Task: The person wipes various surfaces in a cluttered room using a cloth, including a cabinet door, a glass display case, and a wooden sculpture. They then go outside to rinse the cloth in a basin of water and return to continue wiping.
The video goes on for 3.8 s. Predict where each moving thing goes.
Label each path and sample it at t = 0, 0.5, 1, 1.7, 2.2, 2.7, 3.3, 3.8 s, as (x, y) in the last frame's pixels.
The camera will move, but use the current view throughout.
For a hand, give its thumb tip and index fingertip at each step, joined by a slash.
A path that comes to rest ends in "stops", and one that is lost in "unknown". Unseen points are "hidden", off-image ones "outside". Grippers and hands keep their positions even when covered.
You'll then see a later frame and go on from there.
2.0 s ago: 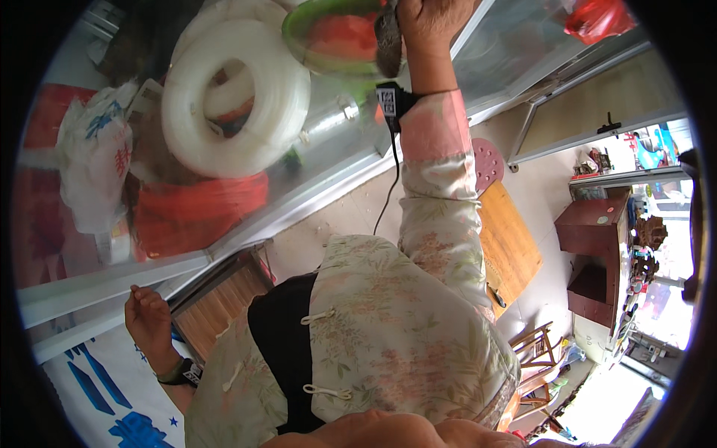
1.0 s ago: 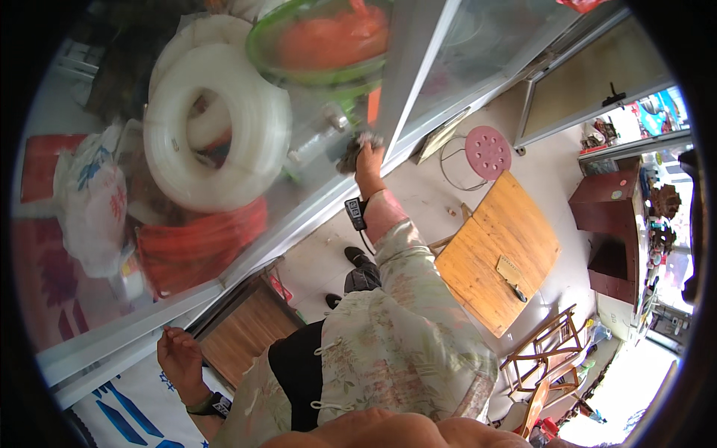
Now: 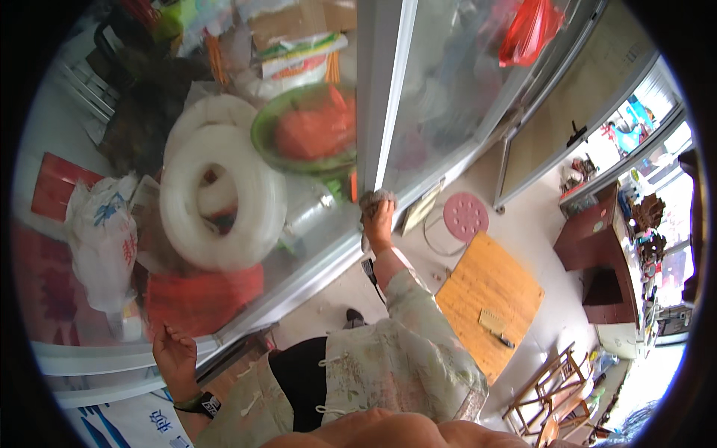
gray-brown cleaning cloth: (373, 204) (407, 2) (386, 119) (394, 54) (383, 143) (366, 227) (399, 319) (428, 404)
left hand: (160, 328)/(163, 323) (166, 313)/(167, 309) (162, 316)/(163, 312) (168, 315)/(169, 314) (171, 322)/(172, 323) (174, 312)/(175, 310) (233, 315)/(237, 317) (396, 386)/(405, 384)
right hand: (370, 210)/(376, 194) (402, 29)/(409, 6) (376, 134)/(380, 120) (395, 77)/(398, 60) (372, 156)/(373, 141) (370, 223)/(364, 216) (422, 307)/(404, 302) (430, 419)/(445, 390)

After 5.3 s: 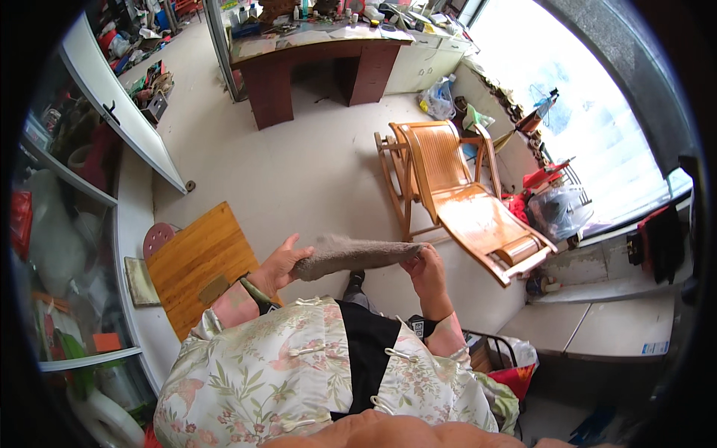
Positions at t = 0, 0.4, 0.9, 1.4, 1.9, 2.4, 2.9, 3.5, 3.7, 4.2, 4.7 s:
gray-brown cleaning cloth: (353, 255) (363, 189) (327, 119) (358, 84) (372, 49) (393, 39) (425, 61) (436, 41) (437, 40) (439, 44) (439, 53)
left hand: (309, 247)/(304, 236) (328, 176)/(322, 159) (325, 95)/(339, 86) (320, 73)/(321, 79) (363, 63)/(367, 56) (388, 38)/(393, 39) (377, 23)/(378, 27) (395, 31)/(397, 34) (397, 31)/(398, 34) (396, 28)/(397, 31) (380, 28)/(381, 31)
right hand: (422, 247)/(416, 244) (404, 183)/(398, 182) (338, 140)/(329, 122) (364, 80)/(365, 76) (382, 41)/(378, 39) (390, 44)/(398, 34) (431, 57)/(432, 60) (437, 45)/(437, 40) (436, 43)/(437, 40) (437, 48)/(438, 45) (436, 53)/(443, 54)

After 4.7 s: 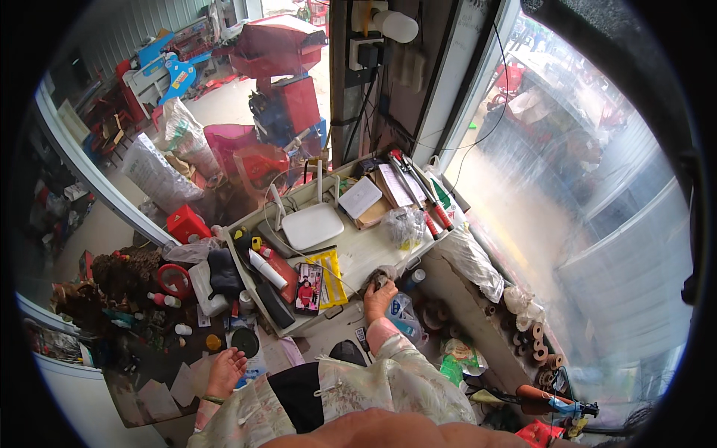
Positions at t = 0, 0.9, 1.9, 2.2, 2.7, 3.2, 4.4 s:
gray-brown cleaning cloth: (380, 278) (414, 281) (363, 55) (363, 56) (361, 45) (394, 97) (434, 92)
left hand: (228, 350)/(234, 350) (235, 324)/(240, 323) (231, 348)/(235, 345) (231, 344)/(235, 341) (229, 351)/(234, 347) (232, 353)/(236, 350) (225, 326)/(230, 323)
right hand: (371, 283)/(387, 278) (413, 274)/(413, 279) (360, 63)/(371, 40) (361, 65)/(364, 46) (356, 69)/(349, 61) (390, 110)/(386, 98) (429, 94)/(438, 89)

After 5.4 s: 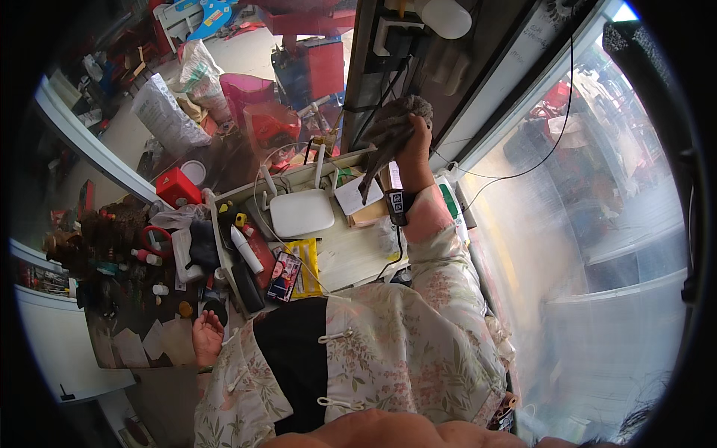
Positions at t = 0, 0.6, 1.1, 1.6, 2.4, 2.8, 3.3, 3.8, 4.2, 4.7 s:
gray-brown cleaning cloth: (394, 125) (358, 100) (356, 115) (264, 182) (311, 29) (149, 85) (236, 20) (318, 14) (112, 45) (116, 34)
left hand: (199, 315)/(204, 311) (213, 340)/(217, 336) (212, 350)/(216, 348) (194, 387)/(196, 384) (182, 381)/(185, 380) (177, 375)/(179, 374) (178, 377)/(182, 376) (186, 380)/(190, 378) (193, 387)/(200, 387) (201, 398)/(204, 398)
right hand: (412, 117)/(410, 107) (363, 98)/(361, 87) (354, 121)/(360, 105) (262, 151)/(263, 149) (294, 23)/(320, 21) (134, 118)/(136, 86) (227, 32)/(235, 4) (304, 10)/(336, 2) (104, 74)/(97, 51) (113, 49)/(101, 31)

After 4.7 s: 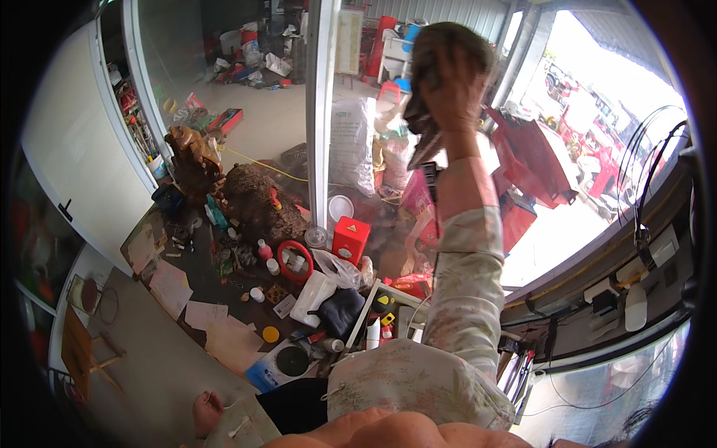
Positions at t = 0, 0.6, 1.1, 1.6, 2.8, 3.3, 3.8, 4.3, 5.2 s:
gray-brown cleaning cloth: (446, 67) (570, 144) (320, 32) (317, 133) (313, 72) (319, 174) (315, 137) (316, 134) (403, 200)
left hand: (205, 391)/(207, 394) (209, 390)/(212, 391) (209, 412)/(214, 414) (210, 407)/(214, 409) (212, 420)/(217, 420) (213, 416)/(217, 416) (212, 417)/(216, 417) (213, 418)/(217, 417) (206, 396)/(209, 395)
right hand: (427, 75)/(437, 43) (560, 129)/(585, 133) (338, 2)/outside (322, 134)/(324, 125) (328, 22)/(343, 9) (318, 179)/(326, 168) (320, 125)/(334, 109) (323, 123)/(335, 112) (409, 160)/(396, 146)

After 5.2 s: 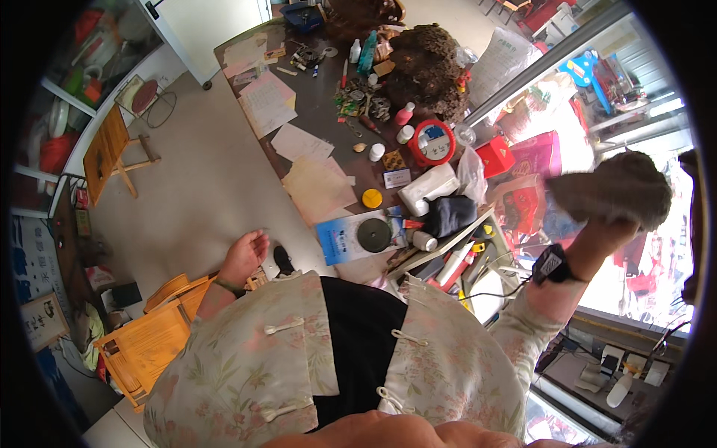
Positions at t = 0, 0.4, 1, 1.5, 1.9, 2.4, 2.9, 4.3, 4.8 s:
gray-brown cleaning cloth: (618, 193) (391, 214) (196, 148) (156, 124) (143, 88) (177, 33) outside outside outside
left hand: (254, 233)/(258, 233) (213, 209)/(220, 210) (177, 159)/(200, 143) (147, 129)/(158, 123) (132, 92)/(141, 93) (168, 33)/(173, 35) outside outside outside
right hand: (644, 180)/(636, 158) (408, 182)/(401, 158) (197, 143)/(205, 121) (167, 108)/(166, 105) (160, 75)/(158, 74) (193, 27)/(198, 28) outside outside outside

